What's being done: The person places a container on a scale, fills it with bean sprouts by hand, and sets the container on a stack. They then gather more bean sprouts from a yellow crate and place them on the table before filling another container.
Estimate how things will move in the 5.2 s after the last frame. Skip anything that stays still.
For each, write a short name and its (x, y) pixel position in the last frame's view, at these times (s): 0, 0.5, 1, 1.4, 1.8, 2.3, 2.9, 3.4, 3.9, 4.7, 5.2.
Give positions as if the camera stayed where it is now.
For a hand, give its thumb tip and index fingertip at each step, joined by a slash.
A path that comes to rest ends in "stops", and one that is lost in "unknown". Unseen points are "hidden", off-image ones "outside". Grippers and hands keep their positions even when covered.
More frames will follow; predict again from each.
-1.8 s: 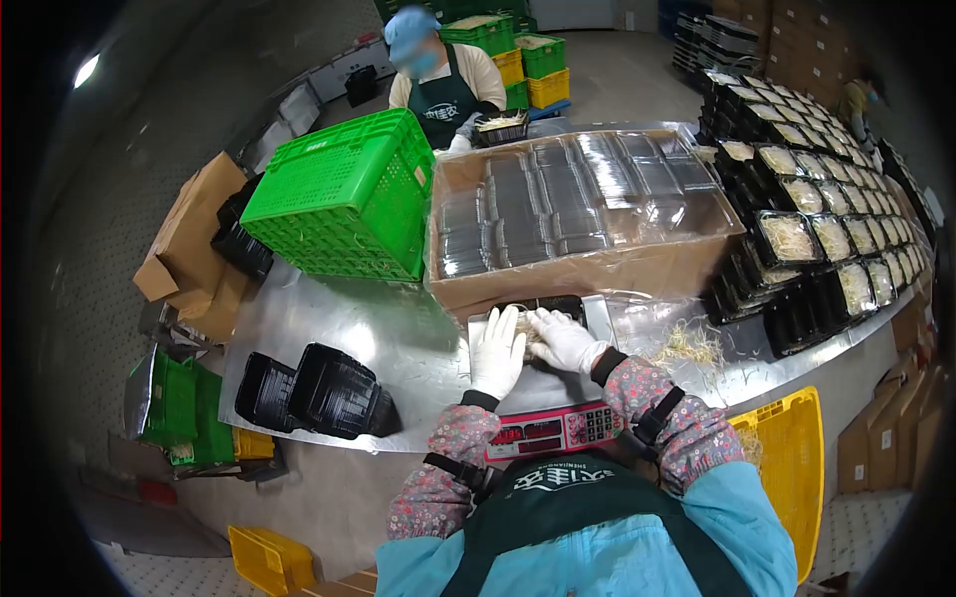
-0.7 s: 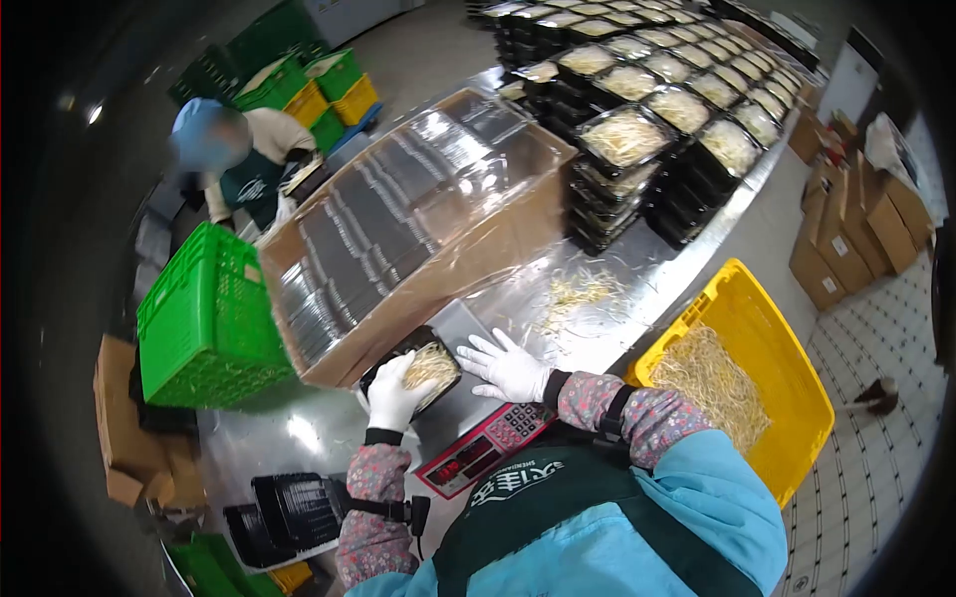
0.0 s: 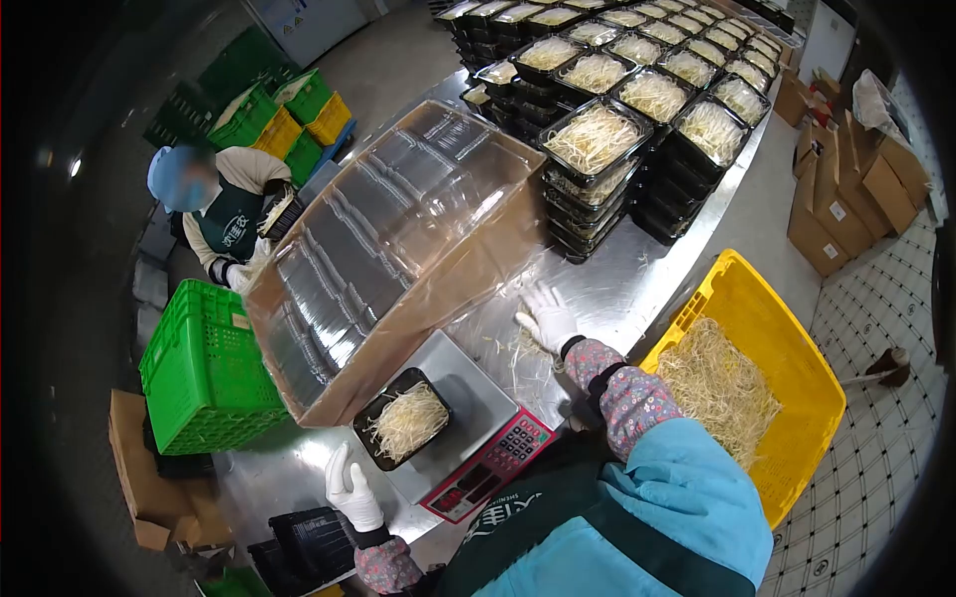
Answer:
small bunch of bean sprout scraps: (530, 331) (508, 341) (553, 377) (861, 341) hidden hidden hidden hidden hidden hidden hidden
handful of bean sprouts: hidden hidden hidden hidden hidden hidden hidden hidden (749, 369) (794, 398) (814, 473)
left hand: (356, 465)/(346, 449) (333, 483)/(332, 470) (404, 436)/(411, 423) (559, 434)/(565, 422) (685, 405)/(696, 390) (692, 404)/(694, 394) (691, 402)/(694, 394) (691, 402)/(693, 392) (693, 404)/(693, 395) (688, 425)/(686, 415) (719, 391)/(722, 385)
right hand: (518, 319)/(524, 289) (500, 354)/(505, 308) (554, 383)/(562, 379) (861, 338)/(861, 340) (825, 340)/(834, 327) (703, 416)/(699, 409) (696, 424)/(685, 416) (659, 388)/(660, 379) (729, 374)/(736, 365) (790, 408)/(796, 393) (809, 477)/(818, 474)

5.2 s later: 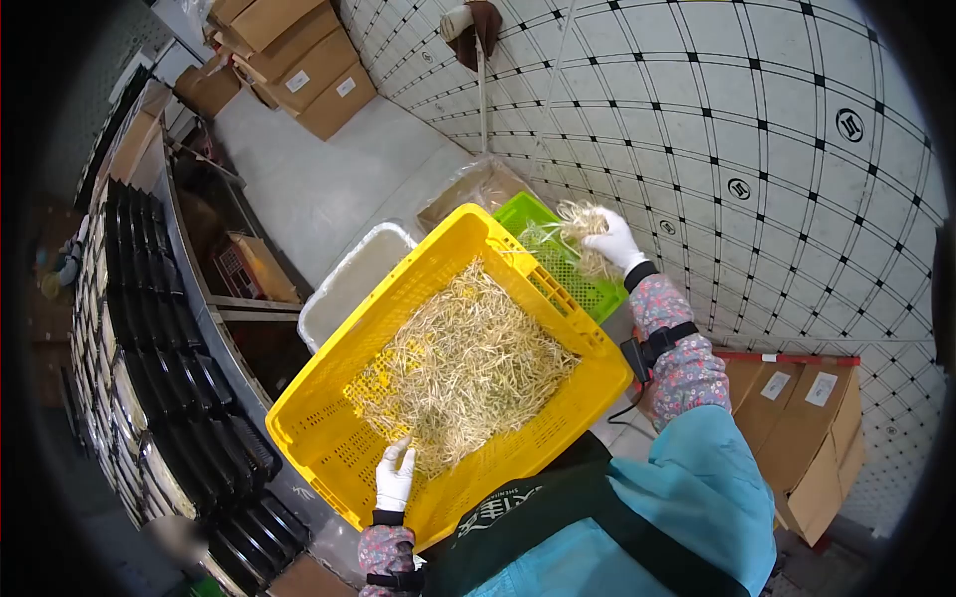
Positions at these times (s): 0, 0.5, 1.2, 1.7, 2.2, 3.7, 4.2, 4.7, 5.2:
left hand: (414, 452)/(409, 440) (412, 408)/(388, 389) (439, 385)/(433, 368) (473, 410)/(450, 389) (480, 431)/(428, 396) (439, 403)/(420, 412) (481, 397)/(475, 414) (443, 416)/(436, 408) (455, 404)/(450, 390)
right hand: (583, 241)/(585, 214) (549, 222)/(538, 190) (442, 396)/(443, 389) (454, 398)/(451, 384) (477, 408)/(429, 383) (459, 355)/(441, 321) (497, 384)/(502, 350) (449, 411)/(427, 388) (461, 406)/(448, 391)

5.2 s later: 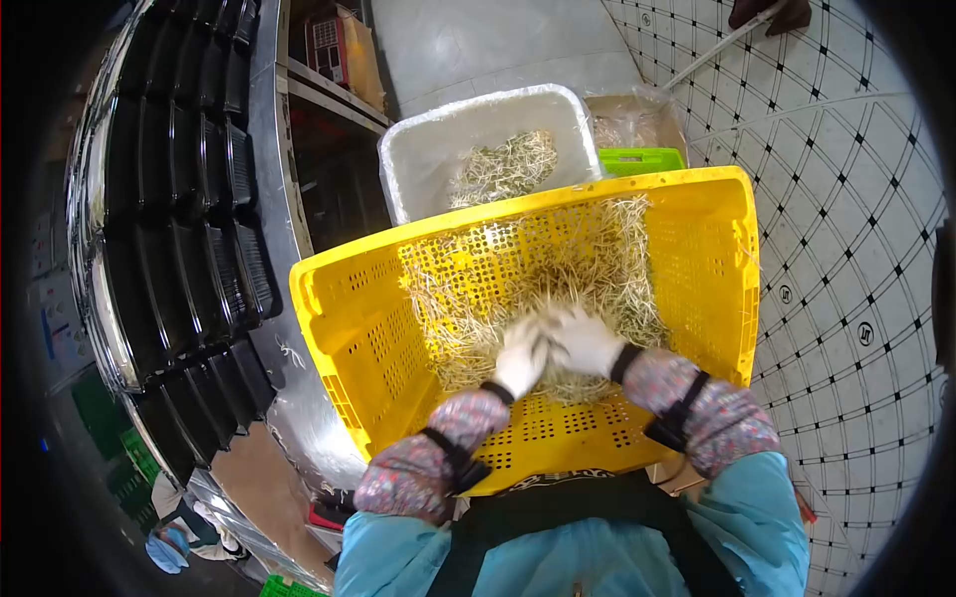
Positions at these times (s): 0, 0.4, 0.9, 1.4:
left hand: (543, 342)/(544, 323) (475, 318)/(435, 313) (542, 376)/(522, 329) (552, 341)/(543, 303)
right hand: (552, 350)/(544, 322) (574, 268)/(589, 243) (575, 375)/(566, 318) (577, 339)/(567, 317)

